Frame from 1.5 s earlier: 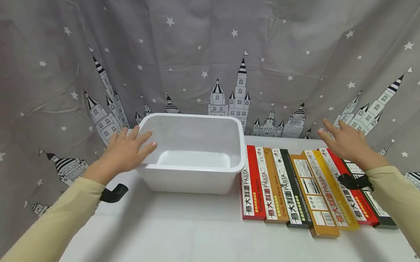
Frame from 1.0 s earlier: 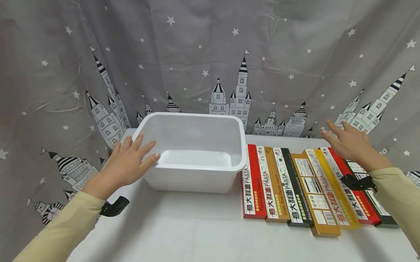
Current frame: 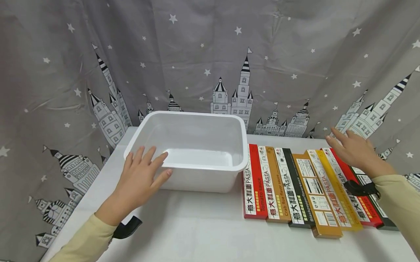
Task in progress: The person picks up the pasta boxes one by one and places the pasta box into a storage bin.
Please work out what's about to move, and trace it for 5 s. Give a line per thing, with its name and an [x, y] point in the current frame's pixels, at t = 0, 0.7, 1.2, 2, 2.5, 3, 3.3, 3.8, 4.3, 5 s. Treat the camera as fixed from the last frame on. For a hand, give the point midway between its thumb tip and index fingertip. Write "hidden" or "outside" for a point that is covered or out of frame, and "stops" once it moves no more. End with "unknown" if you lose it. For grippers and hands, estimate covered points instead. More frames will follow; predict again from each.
black pasta box: [368, 184] [368, 184] [368, 184] [368, 184] [368, 184] [368, 184] [368, 184] [364, 180] [364, 181] [372, 195]
right hand: [321, 132] [327, 136] [336, 140] [353, 150] [361, 171] [362, 181] [359, 183] [359, 183] [360, 184] [372, 202]

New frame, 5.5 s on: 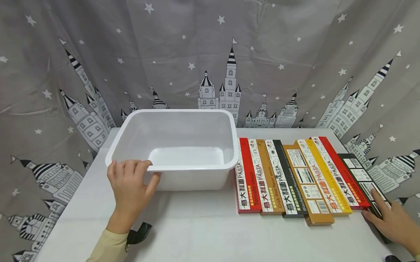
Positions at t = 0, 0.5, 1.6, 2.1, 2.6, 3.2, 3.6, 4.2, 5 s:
black pasta box: [369, 191] [370, 191] [369, 191] [374, 188] [368, 162] [308, 123] [283, 106] [235, 107] [186, 122]
right hand: [360, 200] [363, 203] [365, 203] [376, 199] [366, 166] [309, 133] [287, 119] [241, 116] [194, 128]

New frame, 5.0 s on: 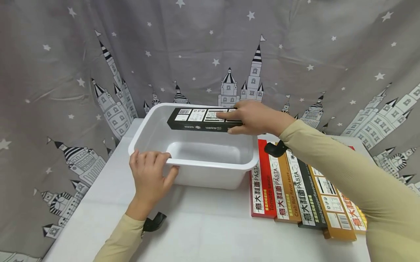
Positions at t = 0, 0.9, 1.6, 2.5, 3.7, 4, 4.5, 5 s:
black pasta box: [209, 119] [202, 132] [200, 139] [200, 141] [201, 145] [203, 151] stops
right hand: [215, 125] [197, 135] [194, 141] [197, 141] [203, 145] [205, 139] [202, 138] [204, 119]

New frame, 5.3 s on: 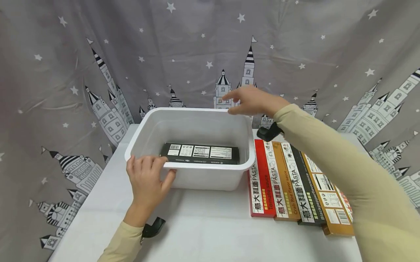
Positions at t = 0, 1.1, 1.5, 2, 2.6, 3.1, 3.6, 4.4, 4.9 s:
red pasta box: [362, 180] [362, 180] [362, 180] [362, 180] [363, 180] [366, 185] [373, 197] [380, 209] [380, 209]
right hand: [218, 107] [343, 139] [355, 159] [351, 175] [346, 181] [350, 186] [357, 202] [363, 222] [369, 225]

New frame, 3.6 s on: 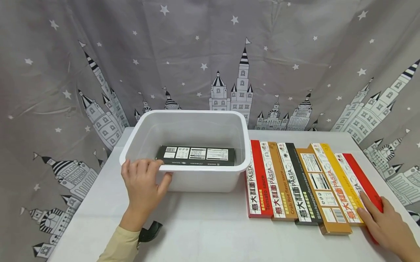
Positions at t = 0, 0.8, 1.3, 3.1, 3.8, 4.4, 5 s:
red pasta box: [367, 195] [374, 206] [374, 207] [378, 206] [358, 163] [311, 127] [270, 107]
right hand: [352, 200] [359, 220] [364, 222] [375, 222] [359, 175] [314, 141] [277, 120]

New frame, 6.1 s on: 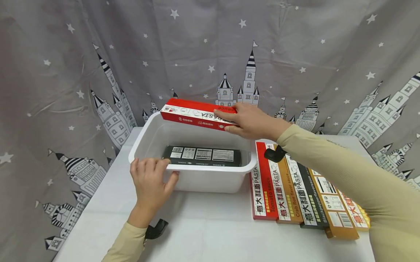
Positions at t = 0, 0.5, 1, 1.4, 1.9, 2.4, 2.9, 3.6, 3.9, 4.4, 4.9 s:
red pasta box: [207, 116] [195, 126] [196, 131] [195, 136] [196, 142] [197, 144] [197, 145] [201, 150] stops
right hand: [212, 123] [199, 131] [196, 134] [194, 139] [194, 146] [196, 147] [200, 148] [201, 144] [200, 142] [220, 122] [287, 126]

